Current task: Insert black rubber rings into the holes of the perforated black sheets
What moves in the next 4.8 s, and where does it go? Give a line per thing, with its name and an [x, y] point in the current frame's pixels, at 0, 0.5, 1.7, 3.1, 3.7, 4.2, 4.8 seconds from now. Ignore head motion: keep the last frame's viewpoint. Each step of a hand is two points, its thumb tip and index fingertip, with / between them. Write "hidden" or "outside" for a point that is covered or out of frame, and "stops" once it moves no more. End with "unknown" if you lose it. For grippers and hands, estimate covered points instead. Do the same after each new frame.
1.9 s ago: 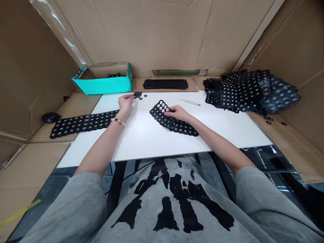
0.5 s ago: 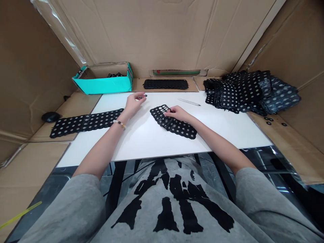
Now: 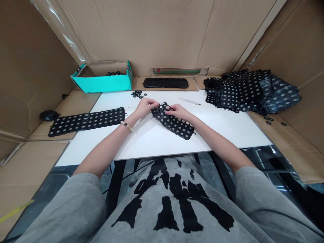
perforated black rubber sheet: [172, 122] [171, 122] [170, 120] [168, 120] [166, 118] stops
left hand: [159, 105]/[158, 107] [140, 97]/[136, 89] [140, 95]/[138, 90] [156, 103]/[154, 101] [143, 96]/[143, 97] [142, 96]/[142, 93] [162, 106]/[160, 106]

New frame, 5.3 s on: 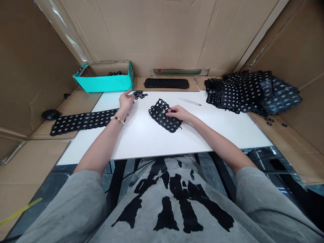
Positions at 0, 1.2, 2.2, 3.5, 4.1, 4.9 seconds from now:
perforated black rubber sheet: [165, 116] [163, 114] [160, 110] [161, 113] [162, 113] [160, 111]
left hand: [136, 97]/[134, 93] [140, 96]/[137, 89] [145, 93]/[147, 96] [166, 112]/[166, 107] [167, 112]/[166, 105] [147, 95]/[145, 92]
right hand: [165, 115]/[171, 115] [165, 112]/[170, 114] [163, 113]/[167, 115] [164, 113]/[164, 113] [164, 112]/[165, 112] [164, 115]/[167, 114]

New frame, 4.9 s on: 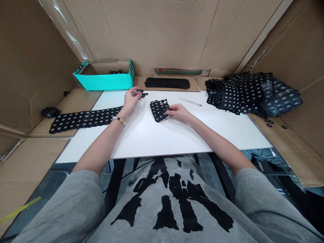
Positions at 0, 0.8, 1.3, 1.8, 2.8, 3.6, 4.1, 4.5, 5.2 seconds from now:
perforated black rubber sheet: [160, 110] [161, 110] [160, 109] [164, 107] stops
left hand: [147, 94]/[146, 91] [165, 109]/[163, 110] [143, 96]/[142, 92] [167, 114]/[168, 108] [135, 96]/[136, 95] [161, 108]/[159, 106] unknown
right hand: [164, 114]/[167, 113] [164, 112]/[167, 114] [163, 113]/[167, 114] [165, 110]/[169, 108] [167, 114]/[172, 106] [167, 115]/[169, 108] [170, 114]/[171, 104] [170, 114]/[170, 105] [170, 111]/[171, 104]

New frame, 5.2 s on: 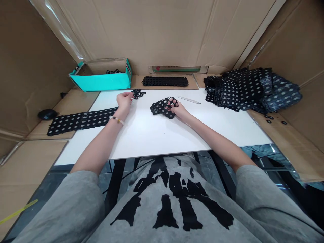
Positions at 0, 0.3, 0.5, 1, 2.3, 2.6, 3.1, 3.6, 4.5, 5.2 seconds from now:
left hand: [134, 90]/[135, 96] [138, 94]/[137, 93] [153, 99]/[152, 98] [165, 110]/[164, 110] [163, 112]/[161, 107] [163, 112]/[162, 108] [157, 105]/[155, 99] [132, 94]/[132, 92] [158, 101]/[156, 101] [165, 111]/[163, 109]

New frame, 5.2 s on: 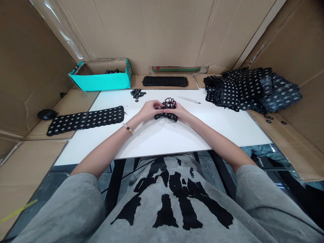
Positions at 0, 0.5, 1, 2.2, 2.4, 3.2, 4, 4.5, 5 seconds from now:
left hand: [165, 111]/[162, 109] [164, 110]/[162, 110] [138, 92]/[138, 98] [165, 111]/[163, 109] [164, 108]/[163, 108] unknown
right hand: [163, 111]/[165, 106] [162, 112]/[168, 108] [166, 112]/[168, 107] [166, 110]/[168, 104] [167, 110]/[168, 104] [169, 113]/[168, 105] [169, 113]/[167, 104] [169, 113]/[167, 108] [164, 110]/[166, 105]

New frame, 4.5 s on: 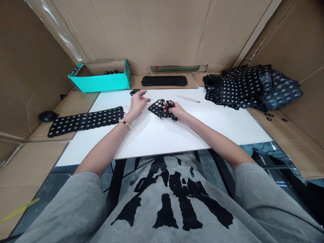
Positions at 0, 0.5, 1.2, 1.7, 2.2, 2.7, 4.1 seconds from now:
right hand: [169, 112]/[166, 108] [163, 109]/[165, 105] [163, 111]/[164, 108] [163, 110]/[164, 107] [164, 109]/[166, 106] [161, 111]/[167, 110] [166, 109]/[170, 108]

